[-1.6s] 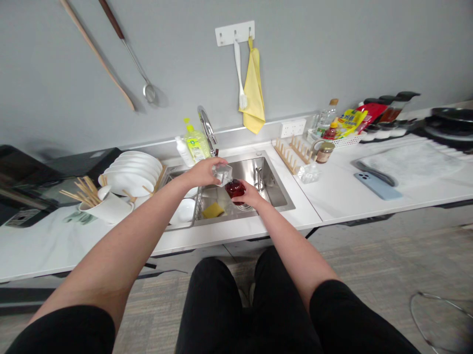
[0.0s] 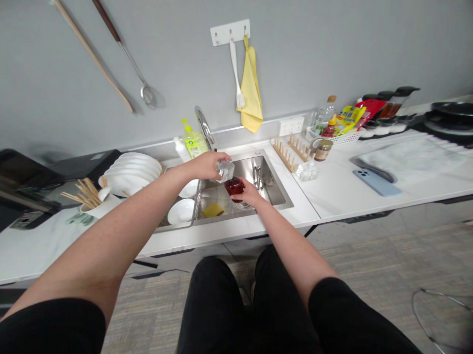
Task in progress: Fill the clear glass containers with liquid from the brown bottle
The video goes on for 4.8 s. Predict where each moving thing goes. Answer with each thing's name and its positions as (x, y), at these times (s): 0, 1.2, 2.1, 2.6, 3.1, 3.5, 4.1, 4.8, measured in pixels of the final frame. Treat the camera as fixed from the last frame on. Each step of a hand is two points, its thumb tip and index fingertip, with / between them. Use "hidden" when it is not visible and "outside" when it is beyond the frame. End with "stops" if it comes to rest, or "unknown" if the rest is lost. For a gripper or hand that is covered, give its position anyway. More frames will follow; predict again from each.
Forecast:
clear square container: (225, 170) (227, 169) (228, 169) (230, 169) (230, 168) (231, 169) (230, 168) (210, 185)
left hand: (220, 179)/(231, 162) (222, 177)/(234, 161) (222, 177)/(236, 161) (223, 175)/(237, 160) (223, 175)/(238, 161) (223, 175)/(239, 161) (223, 175)/(238, 160) (214, 192)/(205, 177)

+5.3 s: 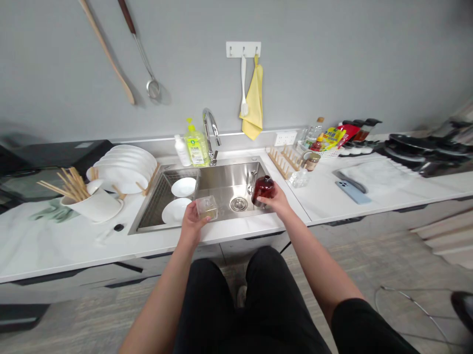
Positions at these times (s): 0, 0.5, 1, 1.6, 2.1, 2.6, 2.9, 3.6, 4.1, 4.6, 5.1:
brown bottle: (262, 191) (315, 196) stops
clear square container: (206, 207) (211, 213) (215, 216) (225, 214) (227, 215) (228, 216) stops
white pump cap: (105, 237) (105, 237) (105, 237) (105, 237) (97, 237) (102, 227) (203, 209) (224, 210) stops
left hand: (212, 216)/(200, 202) (217, 220)/(204, 206) (219, 221)/(208, 204) (209, 226)/(208, 205) (106, 238)/(92, 235) (117, 226)/(104, 226) (205, 212)/(202, 206) (227, 213)/(227, 213) (227, 216)/(233, 216) (227, 215)/(232, 202) (230, 217)/(223, 196)
right hand: (257, 199)/(262, 183) (306, 199)/(316, 190) (289, 206)/(292, 196) (225, 226)/(228, 206) (228, 224)/(230, 204) (227, 225)/(228, 206) stops

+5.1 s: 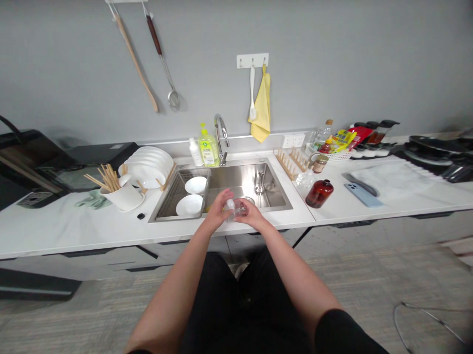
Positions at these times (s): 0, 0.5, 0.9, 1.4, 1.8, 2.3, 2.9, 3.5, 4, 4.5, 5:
clear square container: (235, 210) (235, 211) (235, 211) (235, 212) (235, 213) (222, 216) (104, 223) (113, 221) stops
clear square container: (304, 181) (304, 181) (304, 181) (304, 181) (304, 181) (304, 181) (304, 181) (304, 181) (304, 181) (303, 178) (249, 206)
white pump cap: (231, 204) (232, 204) (231, 204) (231, 204) (230, 205) (219, 208) (94, 223) (103, 218) stops
white pump cap: (308, 173) (308, 173) (308, 173) (308, 173) (308, 173) (308, 173) (308, 173) (308, 173) (293, 179) (275, 186) (254, 194)
left hand: (235, 210)/(230, 191) (234, 208)/(228, 191) (233, 208)/(227, 192) (236, 208)/(228, 193) (236, 209)/(230, 196) (225, 224)/(217, 204) (119, 222)/(94, 227) (224, 212)/(224, 205) (227, 210)/(226, 205) (226, 209)/(225, 205) (246, 224)/(236, 200)
right hand: (233, 221)/(234, 203) (234, 221)/(235, 202) (234, 220)/(235, 202) (234, 221)/(234, 202) (235, 223)/(233, 202) (222, 227)/(224, 206) (237, 216)/(239, 213) (258, 198)/(257, 196) (309, 176)/(309, 172) (303, 170)/(305, 166) (254, 196)/(252, 194)

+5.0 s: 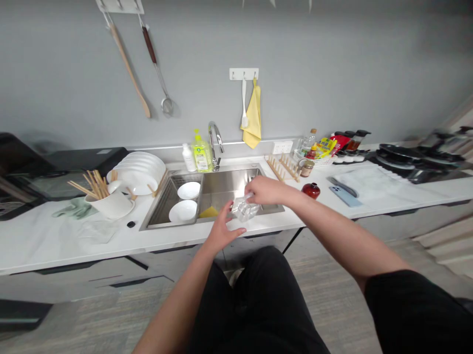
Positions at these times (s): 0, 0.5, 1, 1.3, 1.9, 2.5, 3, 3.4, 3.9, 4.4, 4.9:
clear square container: (245, 209) (224, 216) (229, 221) stops
white pump cap: (248, 198) (224, 208) (229, 216) (229, 215) (229, 215) (229, 214) (228, 215) (228, 213) (226, 208) (220, 206) (216, 206)
left hand: (241, 227)/(231, 205) (229, 226)/(222, 211) (226, 222)/(226, 208) (231, 220)/(229, 212) (234, 222)/(227, 204) (226, 219)/(223, 202) (231, 220)/(227, 204) (231, 219)/(228, 206) (227, 212)/(220, 199) (223, 211)/(213, 198) (220, 210)/(209, 200)
right hand: (249, 199)/(247, 198) (226, 231)/(225, 204) (229, 235)/(229, 215) stops

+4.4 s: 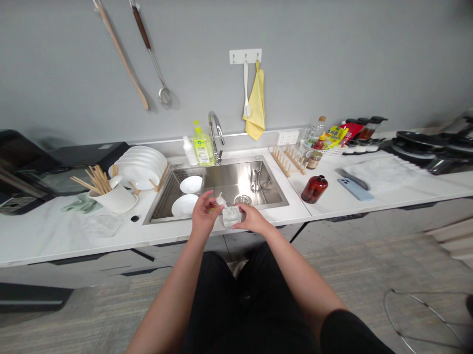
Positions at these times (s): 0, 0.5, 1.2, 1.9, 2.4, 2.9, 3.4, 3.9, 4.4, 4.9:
brown bottle: (314, 189) (314, 189) (314, 189) (314, 189) (314, 189) (314, 189) (314, 189) (314, 189) (315, 187) (299, 184)
clear square container: (231, 216) (231, 216) (232, 217) (231, 216) (231, 216) (231, 216) (231, 227) (226, 242) (209, 236) (203, 217)
white pump cap: (220, 201) (216, 200) (182, 219) (122, 233) (117, 236) (122, 229) stops
left hand: (224, 206)/(213, 192) (220, 204)/(210, 195) (181, 222)/(176, 217) (125, 233)/(117, 233) (124, 233)/(113, 232) (188, 234)/(184, 224) (236, 244)/(229, 216) (232, 256)/(225, 233) (215, 247)/(207, 230) (209, 225)/(199, 212)
right hand: (231, 229)/(231, 210) (232, 229)/(232, 210) (231, 228)/(232, 209) (231, 228)/(231, 208) (232, 228)/(232, 208) (231, 228)/(232, 209) (232, 244)/(232, 216) (265, 226)/(268, 209) (303, 191)/(326, 182) (289, 189)/(300, 177)

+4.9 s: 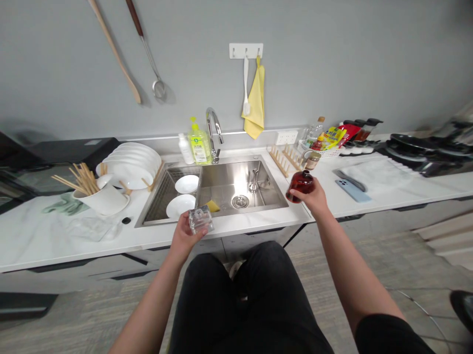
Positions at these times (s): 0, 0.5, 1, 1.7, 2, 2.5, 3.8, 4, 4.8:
brown bottle: (300, 186) (246, 186) (234, 186) stops
clear square container: (200, 220) (209, 191) (216, 187) (217, 188) (217, 188) (217, 189) (217, 190) (216, 188) (216, 185)
left hand: (207, 229)/(196, 214) (215, 198)/(206, 187) (220, 193)/(214, 183) (221, 195)/(216, 184) (221, 196)/(216, 184) (221, 196)/(216, 184) (222, 198)/(217, 183) (222, 197)/(216, 182) (220, 195)/(218, 178)
right hand: (289, 191)/(301, 178) (239, 195)/(245, 177) (230, 195)/(233, 178) (235, 195)/(235, 177) stops

